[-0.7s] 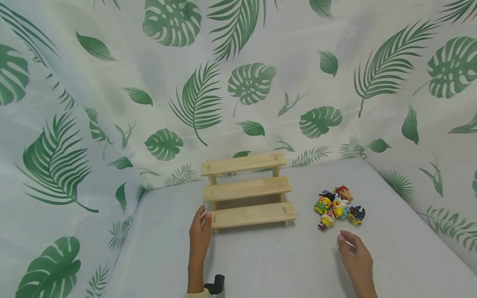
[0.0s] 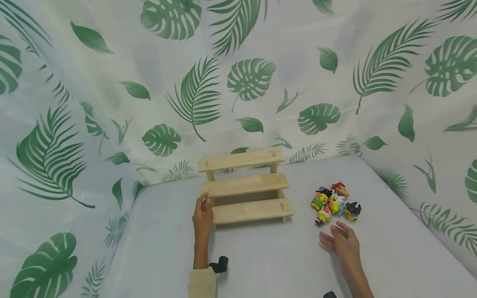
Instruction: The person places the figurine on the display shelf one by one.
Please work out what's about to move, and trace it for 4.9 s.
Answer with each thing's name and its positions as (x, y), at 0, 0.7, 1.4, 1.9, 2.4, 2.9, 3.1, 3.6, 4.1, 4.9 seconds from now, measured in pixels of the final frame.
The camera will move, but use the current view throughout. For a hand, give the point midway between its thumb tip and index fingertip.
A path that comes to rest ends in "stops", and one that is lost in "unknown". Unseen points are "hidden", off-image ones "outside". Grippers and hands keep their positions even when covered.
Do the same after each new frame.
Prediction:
pink bear figurine: (323, 216) (323, 216) (324, 214) (324, 218) (323, 219) (321, 214) (319, 213) (314, 211) (310, 208) (307, 204)
right hand: (343, 223) (337, 216) (334, 214) (333, 217) (331, 220) (329, 213) (327, 210) (323, 207) (318, 205) (313, 203)

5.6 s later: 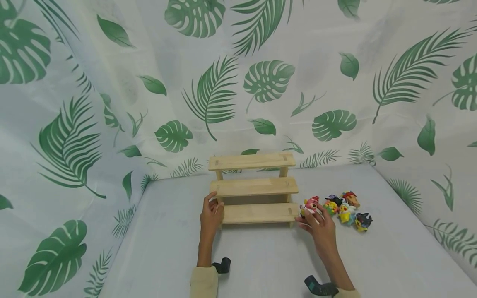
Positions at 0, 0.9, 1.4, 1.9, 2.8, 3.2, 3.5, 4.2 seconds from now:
pink bear figurine: (310, 206) (293, 192) (275, 183) (261, 176) (246, 162) (239, 157) (234, 154) (227, 153)
right hand: (316, 205) (298, 191) (281, 183) (267, 178) (251, 164) (244, 159) (240, 155) (235, 155)

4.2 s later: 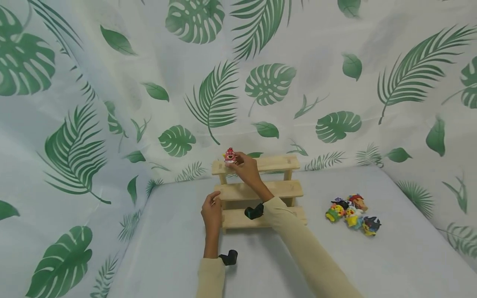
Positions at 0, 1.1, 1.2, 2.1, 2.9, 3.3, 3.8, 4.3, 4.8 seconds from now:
right hand: (238, 159) (236, 159) (236, 159) (238, 161) (238, 161) (238, 161) (246, 166) (288, 184) (340, 215)

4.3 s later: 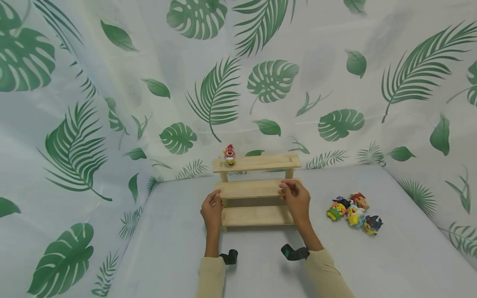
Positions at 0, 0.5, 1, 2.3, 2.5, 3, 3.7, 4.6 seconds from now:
yellow figurine with white hat: (356, 216) (356, 216) (356, 216) (354, 217) (354, 217) (357, 222) (350, 211) (330, 211)
right hand: (289, 182) (342, 214) (366, 225) (362, 219) (364, 220) (369, 224) (363, 212) (335, 208)

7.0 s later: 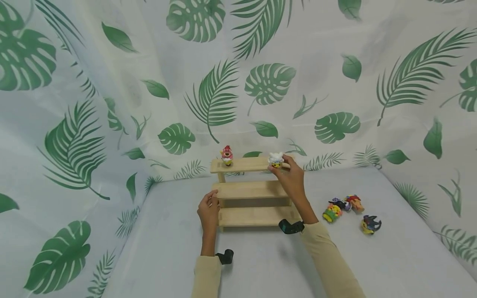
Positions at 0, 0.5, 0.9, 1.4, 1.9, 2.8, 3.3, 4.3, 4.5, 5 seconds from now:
yellow figurine with white hat: (276, 161) (272, 158) (270, 156) stops
right hand: (282, 161) (278, 159) (277, 157) (276, 155) (275, 155) (276, 156) (277, 155) (280, 156) (286, 159) (301, 185)

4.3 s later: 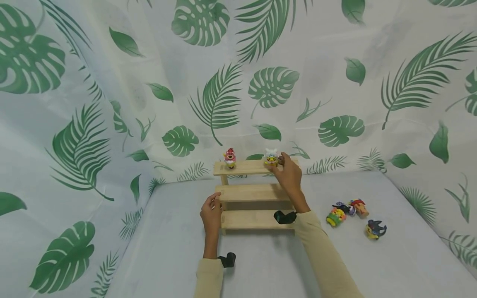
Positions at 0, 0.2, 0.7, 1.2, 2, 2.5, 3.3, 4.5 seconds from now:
yellow figurine with black hood: (375, 229) (375, 229) (375, 229) (375, 229) (375, 229) (376, 230) (377, 231) (386, 235)
right hand: (283, 159) (290, 162) (304, 188) (327, 211) (391, 232) (385, 230) (385, 231) (388, 228)

